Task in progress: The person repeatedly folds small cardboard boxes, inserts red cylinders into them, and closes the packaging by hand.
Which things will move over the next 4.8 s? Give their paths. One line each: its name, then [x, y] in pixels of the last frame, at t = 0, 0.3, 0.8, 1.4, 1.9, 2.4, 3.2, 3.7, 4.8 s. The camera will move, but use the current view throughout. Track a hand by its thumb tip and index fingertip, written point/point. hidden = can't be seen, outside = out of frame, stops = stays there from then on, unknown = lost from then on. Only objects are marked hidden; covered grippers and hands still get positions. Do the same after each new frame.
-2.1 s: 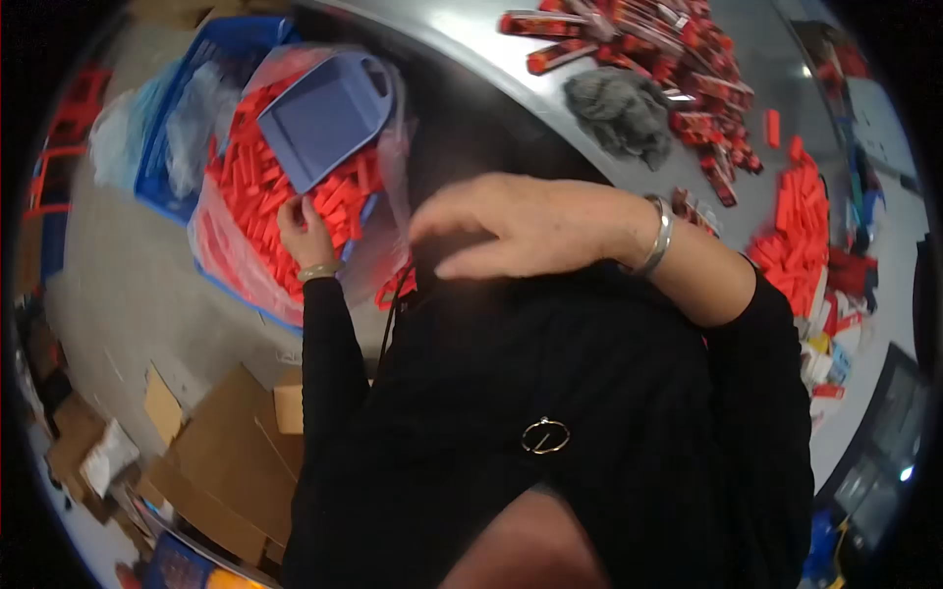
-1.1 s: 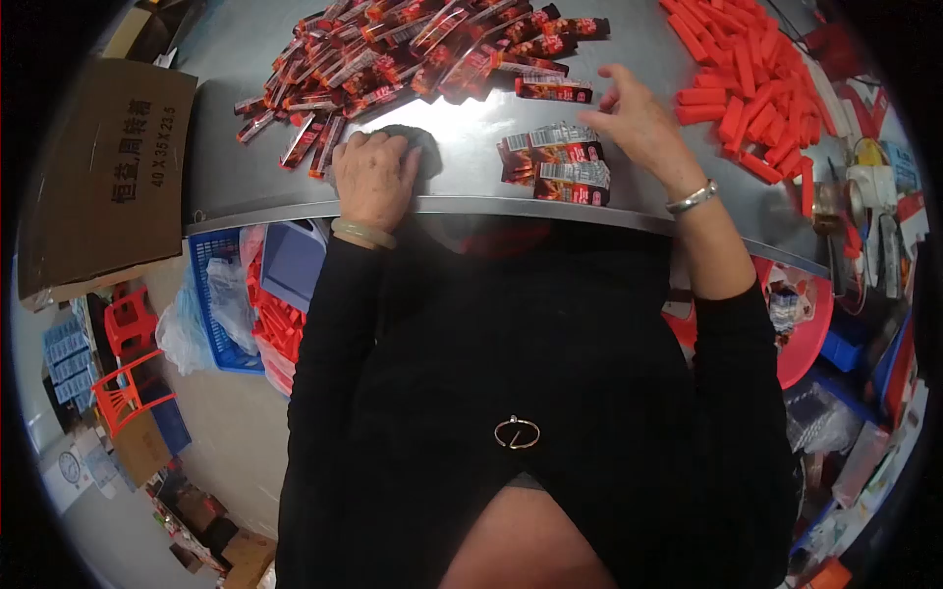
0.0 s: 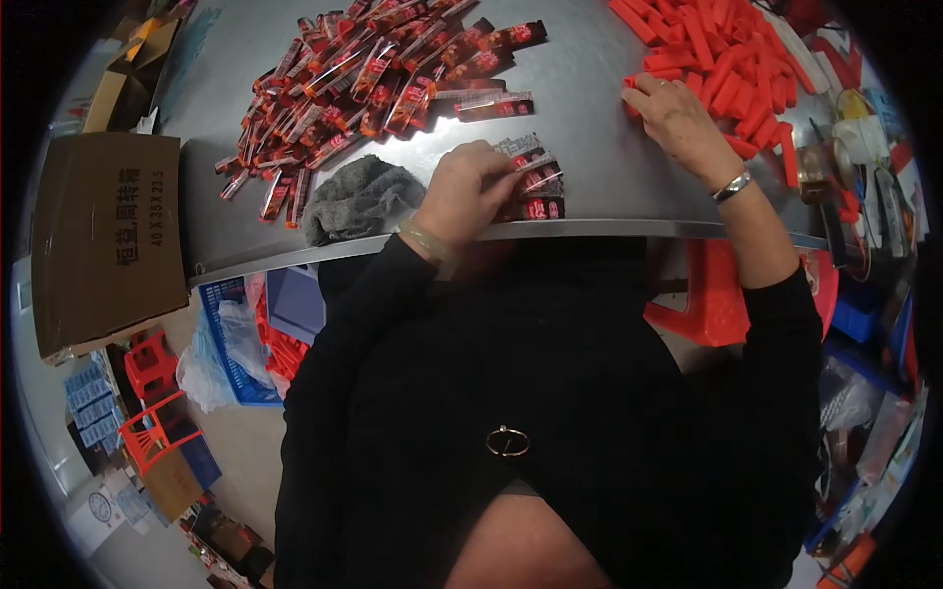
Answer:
red plastic tube: [637, 97] [635, 80] [571, 112] [568, 113] [566, 119] [526, 145] [510, 186] [509, 208] [488, 168]
printed packaging sleeve: [530, 172] [516, 152] [514, 159] [511, 156] [510, 161] [503, 171] [510, 186] [509, 207] [488, 168]
left hand: [511, 177]/[507, 172] [500, 158]/[502, 162] [499, 172]/[499, 168] [491, 175]/[493, 164] [485, 180]/[493, 163] [514, 188]/[517, 164] [491, 164]/[538, 181] [485, 180]/[554, 205] [475, 143]/[522, 166]
right hand: [655, 113]/[632, 91] [637, 85]/[634, 63] [610, 77]/[589, 68] [602, 79]/[586, 69] [599, 85]/[586, 75] [549, 146]/[526, 112] [514, 237]/[511, 119] [518, 253]/[504, 146] [538, 219]/[538, 93]

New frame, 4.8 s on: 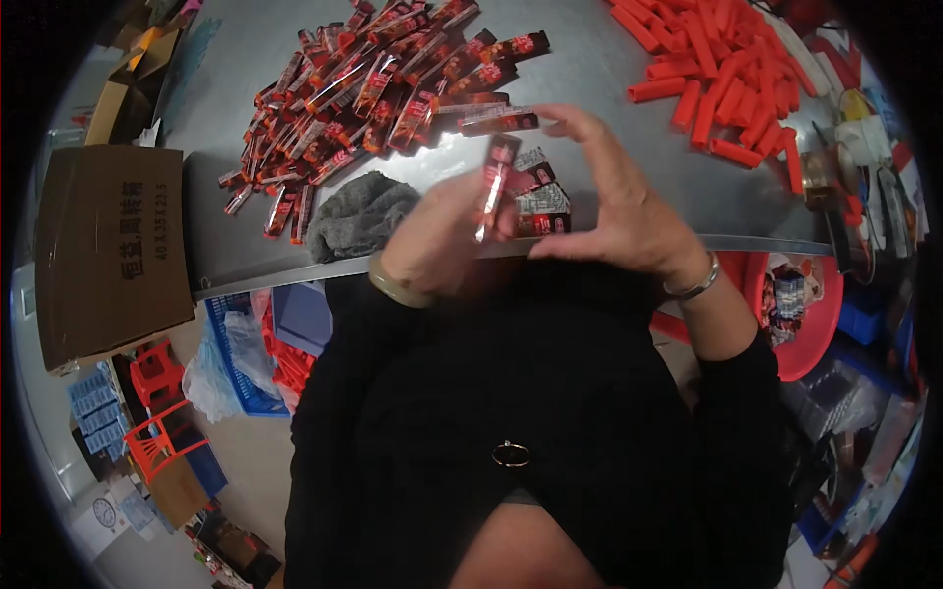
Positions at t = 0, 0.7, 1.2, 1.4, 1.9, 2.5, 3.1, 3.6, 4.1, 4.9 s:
red plastic tube: [656, 90] [645, 88] [609, 121] [600, 131] [599, 135] [599, 127] [599, 139] [568, 161] [545, 192] [544, 208]
printed packaging sleeve: hidden [526, 175] [528, 176] [529, 175] [529, 177] [530, 178] [535, 184] [540, 182] [545, 188] [543, 204]
left hand: [481, 163]/[528, 185] [519, 200]/[510, 180] [519, 201]/[516, 195] [516, 197]/[516, 191] [514, 186]/[515, 179] [515, 188]/[520, 184] [514, 191]/[519, 183] [541, 202]/[547, 184] [534, 177]/[565, 187] [520, 181]/[573, 201]
right hand: [545, 238]/[544, 112] [676, 97]/[662, 72] [642, 126]/[629, 105] [636, 132]/[624, 111] [656, 113]/[623, 95] [650, 108]/[619, 88] [641, 115]/[611, 98] [602, 147]/[576, 121] [562, 222]/[556, 142] [540, 249]/[545, 134]

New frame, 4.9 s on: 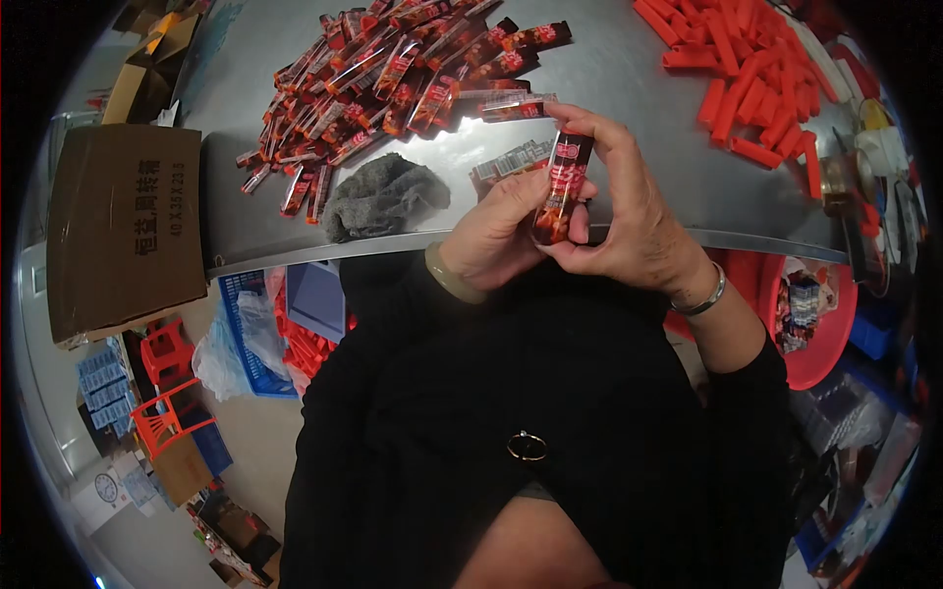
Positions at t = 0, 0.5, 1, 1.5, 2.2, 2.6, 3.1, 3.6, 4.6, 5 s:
red plastic tube: [561, 188] [556, 199] [559, 200] [367, 30] hidden hidden hidden hidden hidden hidden
printed packaging sleeve: [561, 188] [556, 202] [559, 203] [367, 30] hidden hidden hidden hidden hidden hidden
red plastic tube: [756, 153] [756, 153] [756, 153] [746, 146] [737, 140] [679, 164] [650, 161] [641, 122] [576, 156] [580, 160]
printed packaging sleeve: hidden hidden hidden hidden [547, 161] [551, 169] [560, 172] [559, 166] [570, 157] [573, 163]
left hand: [538, 163]/[591, 187] [531, 174]/[595, 210] [534, 176]/[588, 213] [358, 39]/[379, 44] [545, 199]/[535, 172] [537, 188]/[531, 175] [535, 181]/[539, 173] [532, 167]/[536, 157] [569, 167]/[581, 159] [571, 171]/[580, 166]
right hand: [556, 234]/[564, 118] [554, 248]/[578, 132] [554, 247]/[575, 148] [724, 130]/[731, 99] [740, 154]/[753, 133] [691, 163]/[686, 144] [673, 160]/[662, 133] [686, 113]/[673, 94] [570, 212]/[583, 110] [570, 211]/[587, 104]

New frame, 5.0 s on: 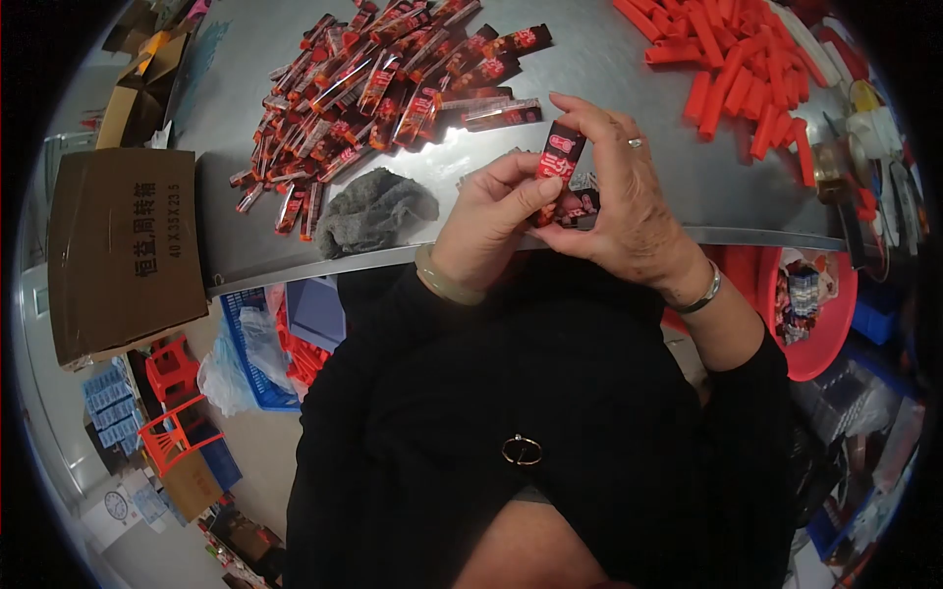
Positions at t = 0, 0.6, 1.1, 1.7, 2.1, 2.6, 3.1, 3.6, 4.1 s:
red plastic tube: [554, 169] [504, 129] [359, 69] hidden hidden hidden hidden hidden hidden
printed packaging sleeve: [554, 169] [505, 135] [354, 74] hidden hidden hidden hidden hidden hidden
red plastic tube: [673, 54] [673, 54] [662, 55] [658, 83] [647, 115] [621, 121] [616, 117] [603, 125] [572, 136]
printed packaging sleeve: hidden hidden hidden [540, 176] [560, 178] [555, 163] [551, 156] [561, 159] [551, 155]
left hand: [552, 178]/[561, 172] [505, 162]/[494, 131] [384, 79]/[364, 58] [543, 194]/[538, 186] [530, 180]/[535, 174] [525, 173]/[528, 166] [518, 163]/[522, 157] [547, 165]/[547, 157] [551, 165]/[562, 156]
right hand: [555, 217]/[563, 110] [662, 104]/[674, 54] [681, 74]/[666, 50] [672, 79]/[667, 58] [682, 110]/[669, 87] [667, 99]/[645, 87] [659, 91]/[640, 86] [627, 105]/[619, 94] [597, 118]/[588, 111]

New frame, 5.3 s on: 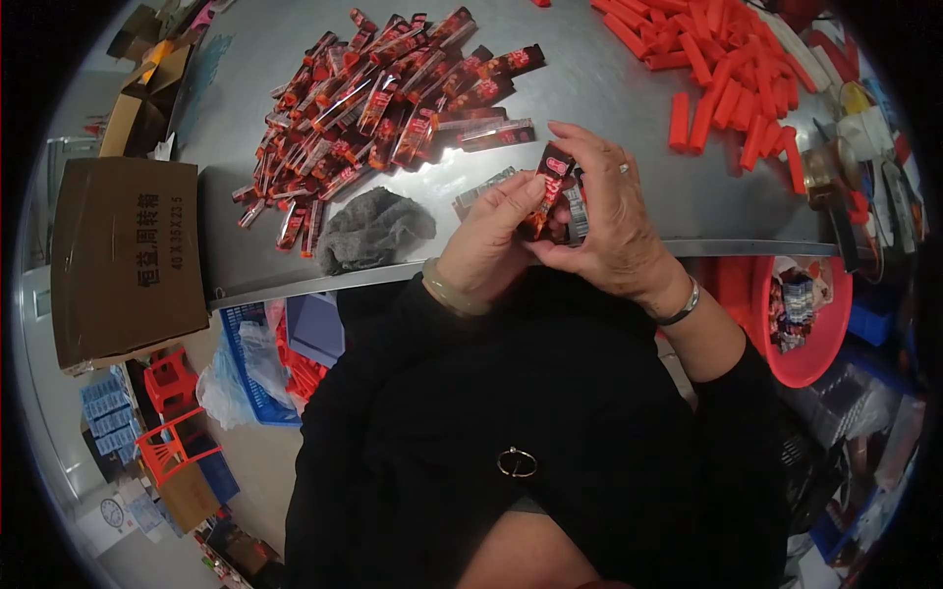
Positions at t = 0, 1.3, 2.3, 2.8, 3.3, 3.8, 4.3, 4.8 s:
red plastic tube: [679, 121] [679, 121] [679, 121] [683, 119] [653, 127] [624, 163] [587, 187] [559, 208]
printed packaging sleeve: hidden [585, 203] [565, 182] [552, 182] [559, 184] [562, 200] [560, 202] [546, 206]
left hand: [537, 176]/[562, 184] [561, 145]/[559, 124] [559, 179]/[554, 182] [541, 184]/[542, 180] [541, 193]/[548, 188] [546, 205]/[556, 197] [558, 220]/[565, 199] [549, 229]/[550, 201]
right hand: [545, 234]/[559, 139] [631, 167]/[642, 140] [615, 163]/[626, 136] [691, 145]/[704, 129] [701, 130]/[686, 101] [670, 136]/[642, 112] [615, 178]/[597, 150] [593, 183]/[589, 172]

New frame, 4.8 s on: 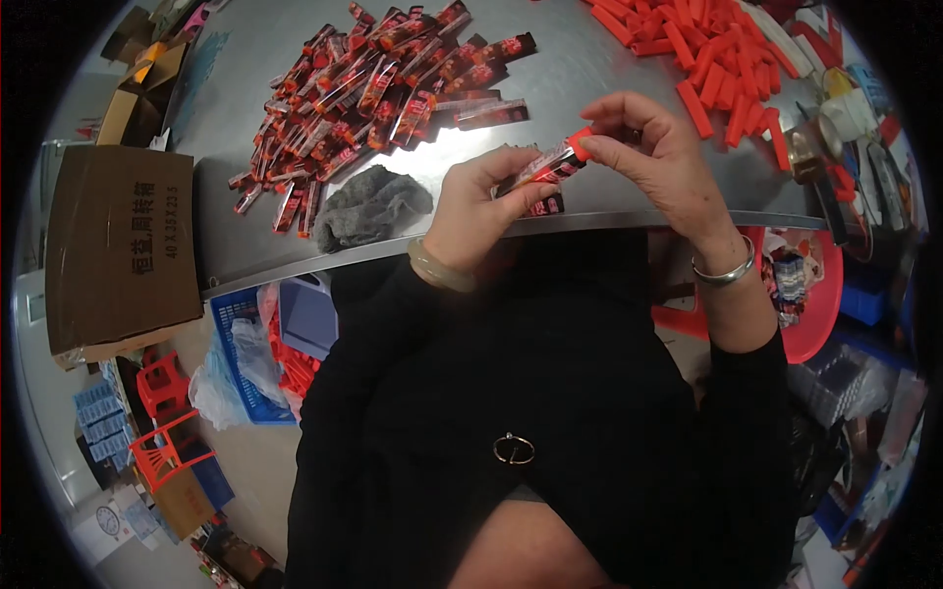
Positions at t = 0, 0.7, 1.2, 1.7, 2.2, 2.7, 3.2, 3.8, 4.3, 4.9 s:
grey cloth: [371, 209] [371, 209] [371, 209] [371, 209] [371, 209] [371, 209] [371, 209] [408, 196] [383, 212] [405, 206]
red plastic tube: [557, 161] [545, 160] [534, 166] [533, 167] [528, 170] [465, 115] [273, 115] hidden hidden hidden
printed packaging sleeve: [542, 171] [538, 167] [538, 167] [537, 168] [535, 173] [480, 116] [278, 113] hidden hidden hidden
left hand: [546, 192]/[546, 166] [545, 187]/[544, 164] [538, 169]/[551, 167] [537, 175]/[545, 156] [524, 170]/[543, 158] [470, 119]/[483, 113] [302, 112]/[281, 108] [400, 189]/[384, 189] [397, 199]/[385, 200] [396, 197]/[388, 199]
right hand: [588, 141]/[583, 134] [579, 139]/[574, 128] [534, 223]/[547, 113] [534, 221]/[546, 112] [535, 221]/[544, 121] [569, 195]/[596, 115] [627, 174]/[637, 146] [624, 167]/[627, 147] [636, 159]/[640, 134] [636, 169]/[640, 140]

